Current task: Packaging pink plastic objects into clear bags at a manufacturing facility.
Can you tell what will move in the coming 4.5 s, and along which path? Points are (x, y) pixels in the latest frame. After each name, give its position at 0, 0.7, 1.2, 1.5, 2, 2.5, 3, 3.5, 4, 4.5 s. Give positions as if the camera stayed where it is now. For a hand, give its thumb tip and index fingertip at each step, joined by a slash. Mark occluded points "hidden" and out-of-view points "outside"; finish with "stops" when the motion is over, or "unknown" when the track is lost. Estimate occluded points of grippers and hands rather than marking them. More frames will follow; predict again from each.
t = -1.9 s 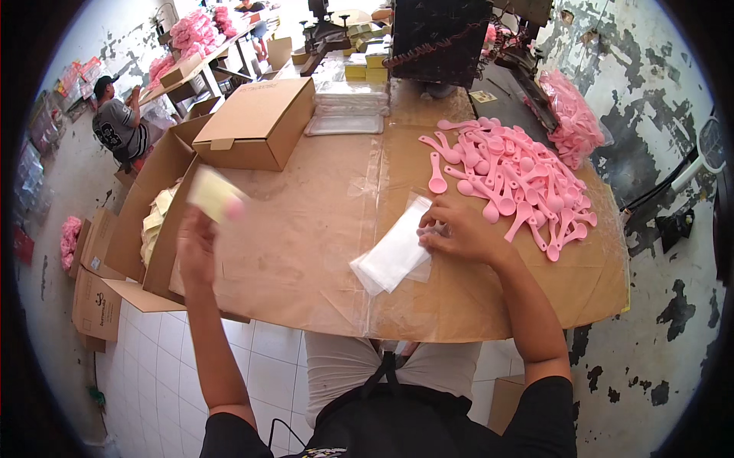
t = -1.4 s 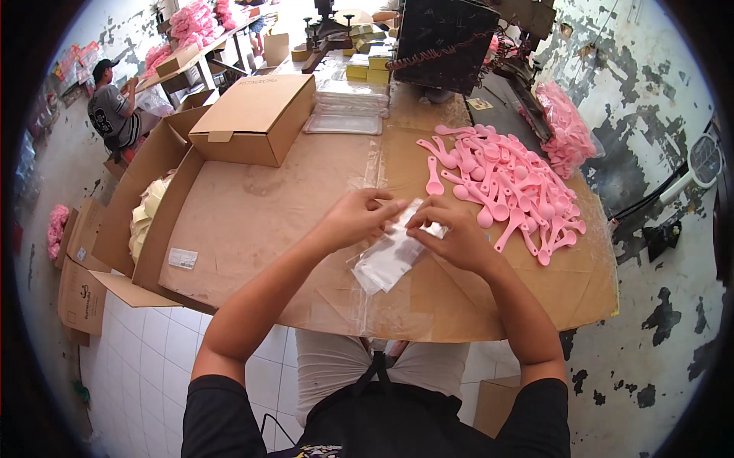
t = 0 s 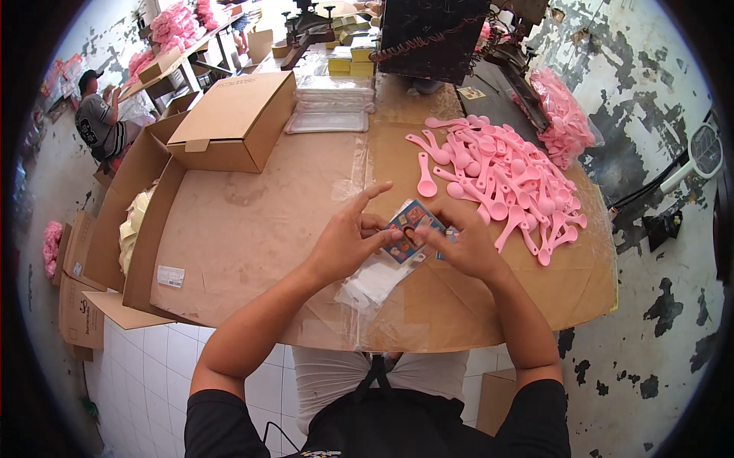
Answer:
clear plastic bag: (376, 275) (381, 252) (394, 254) (394, 258) (392, 261) (392, 263) (390, 263) (419, 240) (394, 262) (393, 254)
blue picture card with yellow back: (412, 230) (382, 250) (392, 256) (393, 262) (392, 264) (392, 264) (385, 270) (424, 251) (395, 267) (394, 255)
pink plastic spoon: hidden hidden (453, 199) (444, 210) (436, 216) (430, 217) (378, 276) (421, 235) (380, 290) (379, 283)
pink plastic spoon: hidden hidden (483, 258) (478, 277) stops
left hand: (399, 239)/(389, 190) (392, 232)/(386, 193) (402, 238)/(401, 201) (408, 249)/(408, 211) (407, 245)/(407, 209) (405, 246)/(407, 211) (404, 244)/(416, 221) (400, 247)/(413, 210) (397, 238)/(401, 200) (396, 230)/(402, 202)
right hand: (422, 230)/(420, 208) (467, 200)/(467, 185) (453, 196)/(463, 169) (458, 190)/(468, 164) (447, 204)/(457, 177) (445, 206)/(454, 180) (438, 219)/(430, 194) (424, 223)/(429, 213) (409, 214)/(408, 200) (487, 188)/(488, 190)

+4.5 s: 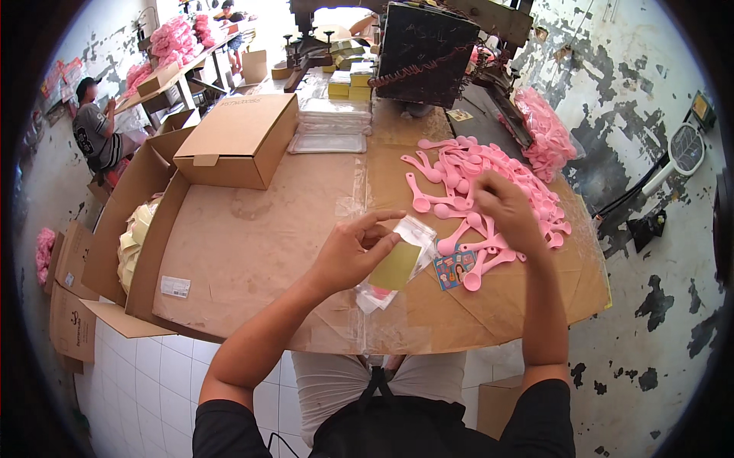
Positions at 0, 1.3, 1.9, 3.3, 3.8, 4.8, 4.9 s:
clear plastic bag: (393, 263) (400, 251) (403, 256) (234, 221) hidden hidden hidden
blue picture card with yellow back: (395, 263) (400, 252) (403, 256) (232, 218) hidden hidden hidden
pink plastic spoon: (382, 290) (399, 277) (399, 283) (245, 245) hidden hidden hidden
left hand: (396, 241)/(401, 216) (385, 227)/(392, 223) (382, 226)/(393, 225) (207, 227)/(217, 215) (364, 238)/(362, 217) (383, 244)/(384, 224) (383, 239)/(382, 211)
right hand: (477, 200)/(477, 203) (415, 227)/(410, 221) (422, 230)/(414, 227) (414, 259)/(415, 246) (411, 250)/(413, 243) (464, 269)/(462, 251) (462, 263)/(462, 248)

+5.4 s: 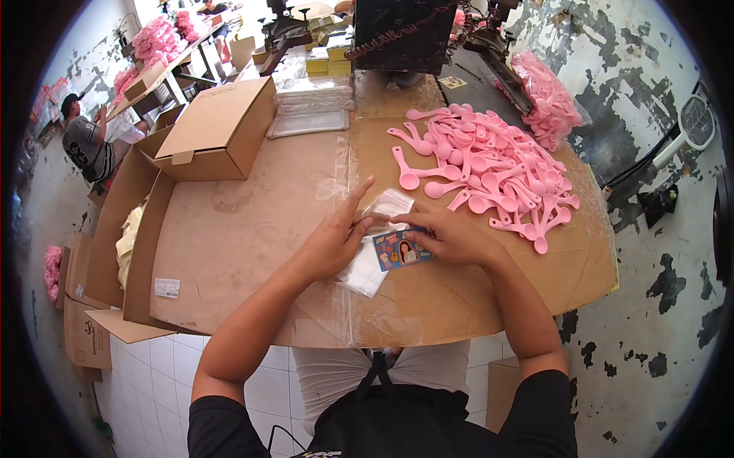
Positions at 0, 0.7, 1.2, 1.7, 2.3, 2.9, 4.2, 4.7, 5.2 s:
clear plastic bag: (365, 246) (366, 251) (366, 263) (368, 246) (370, 243) (377, 259) (396, 253) (421, 252) (384, 270)
blue picture card with yellow back: (401, 248) (417, 209) (405, 234) (365, 248) (366, 246) (372, 267) (387, 265) (411, 265) (375, 277)
pink plastic spoon: hidden hidden hidden hidden (426, 197) (401, 237) hidden (427, 244) (375, 302)
left hand: (367, 221)/(369, 180) (371, 217)/(362, 169) (386, 238)/(376, 186) (378, 226)/(371, 185) (378, 221)/(372, 186) (391, 239)/(394, 212) (391, 229)/(405, 216) (395, 254)/(411, 223) (393, 241)/(405, 219)
right hand: (411, 237)/(395, 223) (430, 200)/(423, 188) (412, 219)/(403, 199) (412, 227)/(407, 217) (451, 200)/(444, 195) (419, 220)/(405, 203) (407, 211)/(404, 200) (448, 218)/(444, 209) (417, 209)/(413, 195)

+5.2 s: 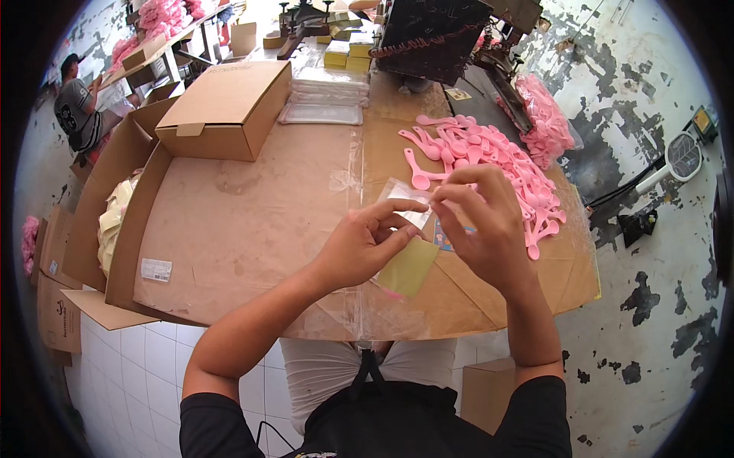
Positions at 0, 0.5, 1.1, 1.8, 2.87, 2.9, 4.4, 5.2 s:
clear plastic bag: (408, 261) (401, 263) (397, 251) (402, 237) (400, 238) (399, 238) hidden hidden
blue picture card with yellow back: (408, 266) (402, 268) (397, 253) (402, 238) (400, 238) (399, 238) hidden hidden
pink plastic spoon: (395, 293) (381, 294) (393, 281) (399, 266) (398, 269) (398, 269) hidden hidden
left hand: (413, 235)/(423, 216) (409, 238)/(416, 208) (395, 218)/(399, 199) (392, 210)/(398, 204) (387, 218)/(394, 211) (386, 217)/(393, 210) (393, 205)/(380, 185) (383, 205)/(388, 210)
right hand: (444, 206)/(444, 193) (440, 198)/(446, 188) (586, 240)/(594, 229) (420, 213)/(414, 204) (419, 220)/(412, 204) (419, 222)/(412, 203) (415, 222)/(417, 216) (453, 236)/(458, 219)

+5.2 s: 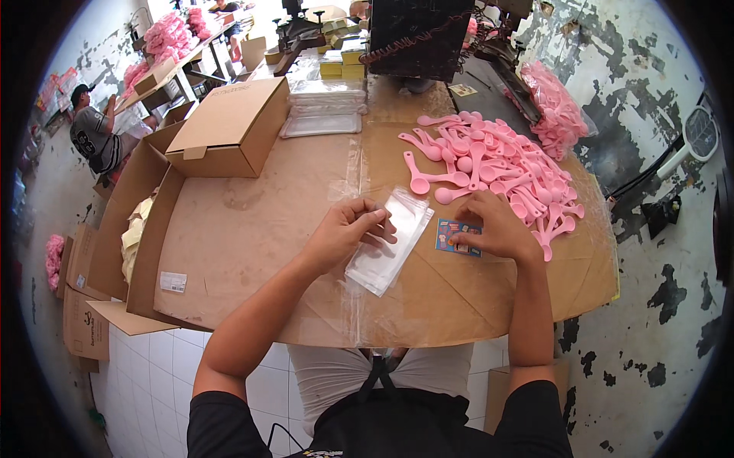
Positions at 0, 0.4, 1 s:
clear plastic bag: (381, 250) (384, 253) (381, 269)
blue picture card with yellow back: (459, 237) (454, 231) (421, 247)
left hand: (382, 212)/(389, 217) (395, 223)/(399, 230) (405, 244)/(408, 241)
right hand: (460, 239)/(465, 221) (452, 230)/(456, 219) (422, 236)/(418, 221)

